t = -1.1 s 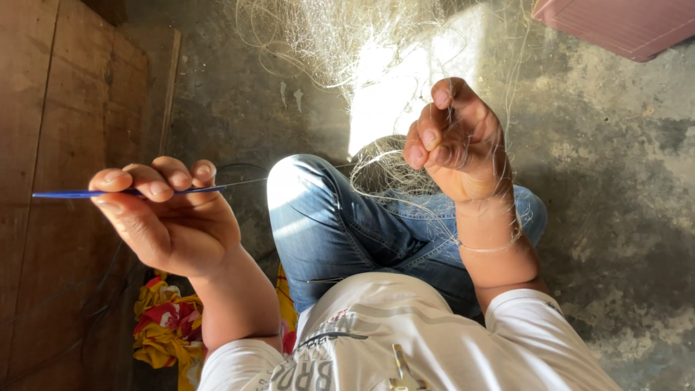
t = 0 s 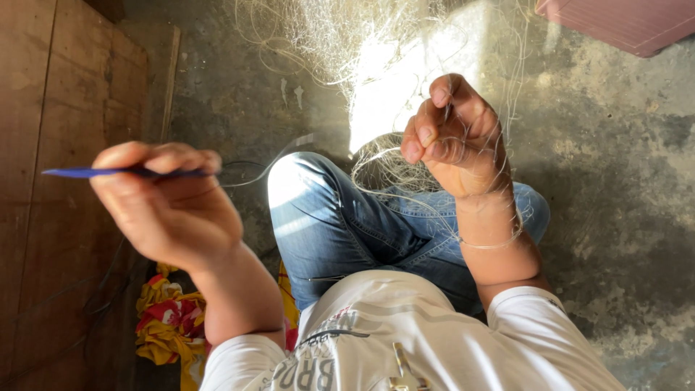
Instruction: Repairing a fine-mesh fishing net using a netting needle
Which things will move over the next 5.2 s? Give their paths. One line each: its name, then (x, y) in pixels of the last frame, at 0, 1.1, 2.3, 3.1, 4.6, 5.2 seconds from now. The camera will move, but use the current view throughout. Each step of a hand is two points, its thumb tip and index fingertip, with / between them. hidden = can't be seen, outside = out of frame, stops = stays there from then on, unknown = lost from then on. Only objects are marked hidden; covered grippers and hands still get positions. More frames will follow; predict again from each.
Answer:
blue netting needle: (128, 173) (430, 121) (365, 236) (383, 184) (345, 217) (359, 236)
fine-mesh white fishing net: (402, 76) (373, 55) (372, 68) (373, 67) (381, 72) (381, 74)
left hand: (122, 188)/(146, 162) (418, 127)/(417, 112) (353, 243)/(360, 241) (370, 185)/(387, 150) (358, 212)/(376, 201) (375, 234)/(400, 228)
right hand: (427, 150)/(439, 107) (445, 142)/(444, 101) (438, 154)/(465, 108) (429, 156)/(448, 115) (426, 150)/(461, 122) (535, 185)/(471, 153)

